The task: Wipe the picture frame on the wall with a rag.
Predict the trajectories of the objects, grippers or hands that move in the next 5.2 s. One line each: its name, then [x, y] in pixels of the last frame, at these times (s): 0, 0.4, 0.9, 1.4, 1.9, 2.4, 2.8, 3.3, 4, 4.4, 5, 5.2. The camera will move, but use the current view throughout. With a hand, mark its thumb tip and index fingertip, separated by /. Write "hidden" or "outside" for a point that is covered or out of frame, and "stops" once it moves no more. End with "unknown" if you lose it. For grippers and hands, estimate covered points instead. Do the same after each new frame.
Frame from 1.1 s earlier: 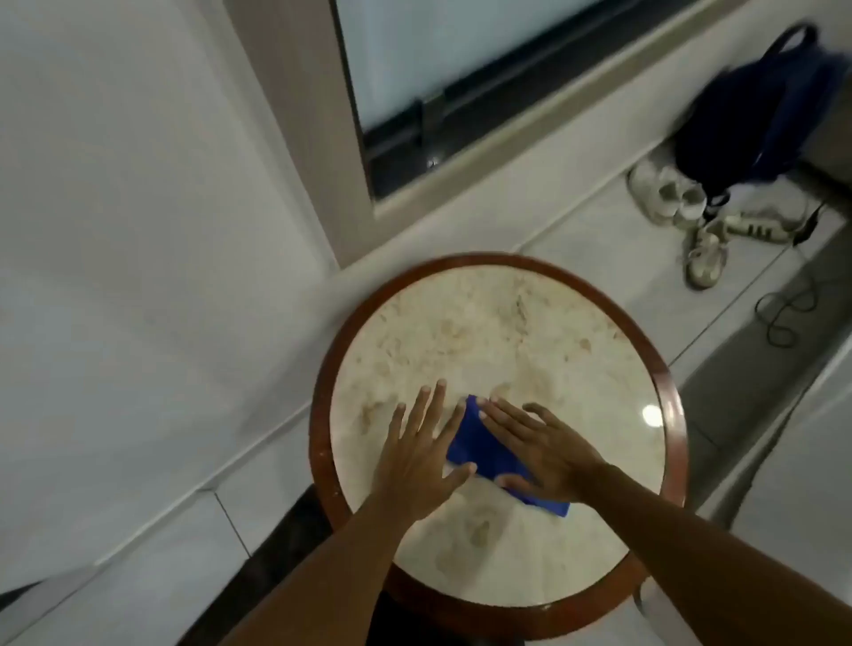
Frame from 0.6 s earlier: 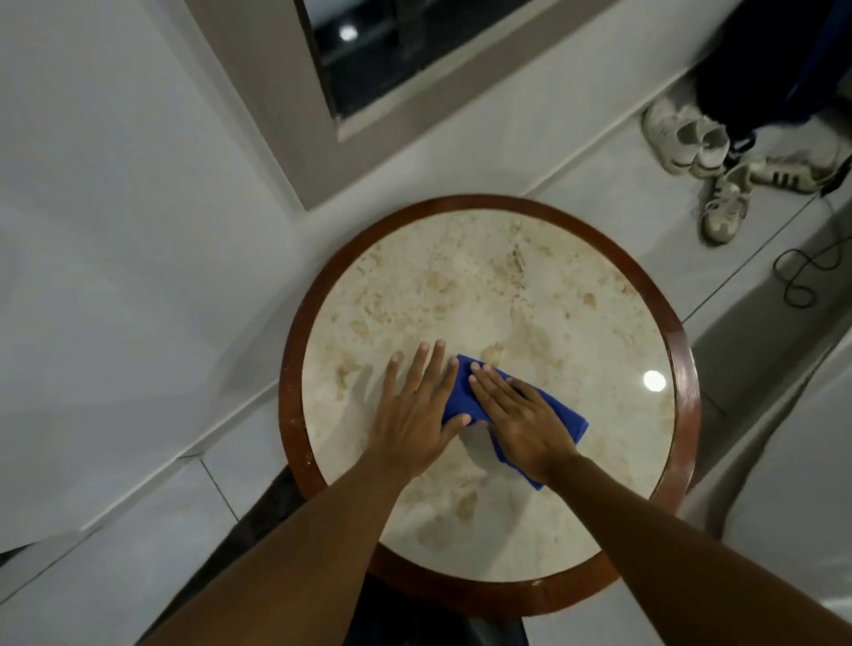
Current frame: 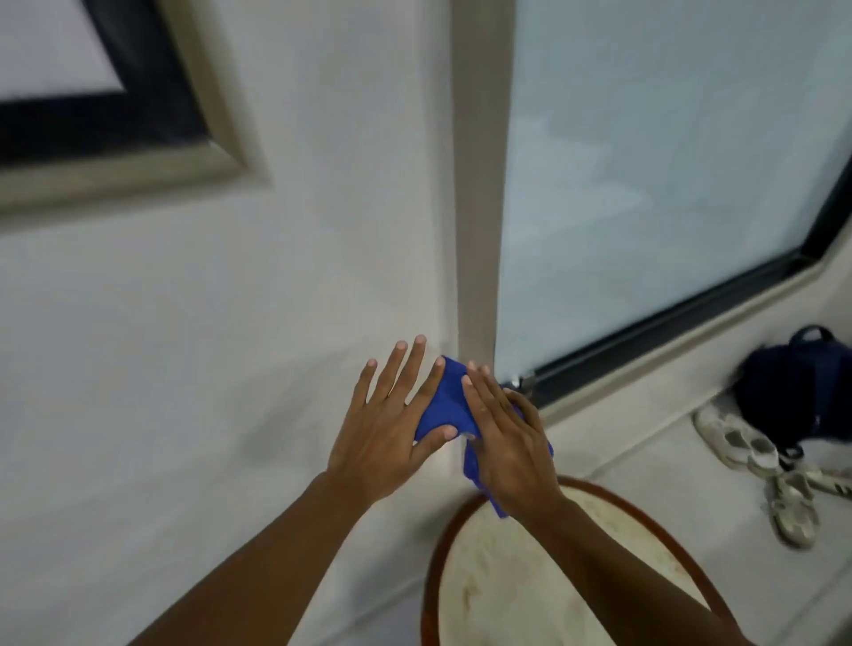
blue rag: [477, 426] [155, 4] [124, 3] outside outside outside outside outside outside outside outside outside
left hand: [448, 417]/[430, 346] outside outside outside outside outside outside outside outside outside outside outside
right hand: [465, 414]/[463, 362] outside outside outside outside outside outside outside outside outside outside outside

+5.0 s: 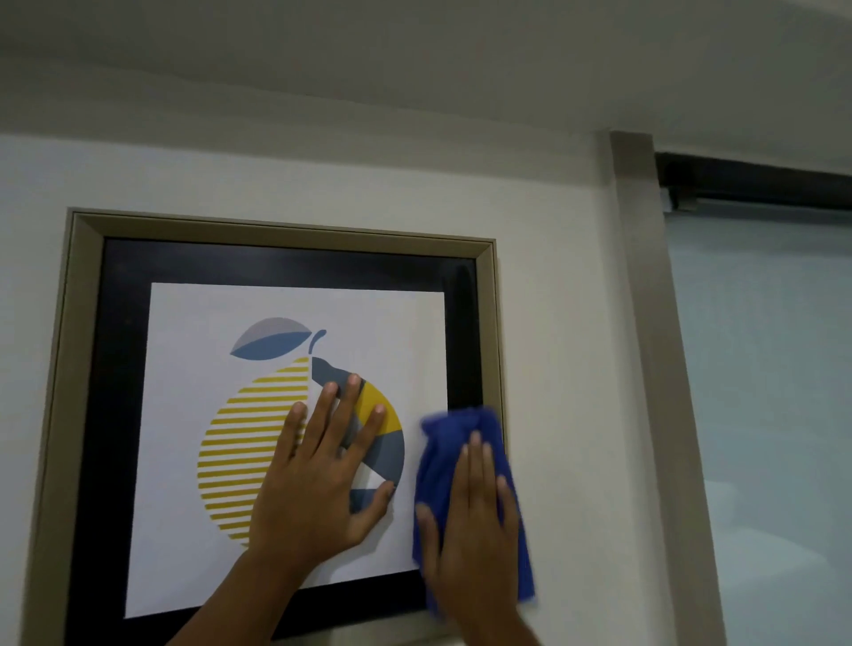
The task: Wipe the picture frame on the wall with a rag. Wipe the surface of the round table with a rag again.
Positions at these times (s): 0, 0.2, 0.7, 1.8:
blue rag: [471, 503] [460, 314] [495, 589] hidden
right hand: [423, 463]/[464, 411] [420, 303]/[461, 265] [494, 568]/[500, 516] unknown

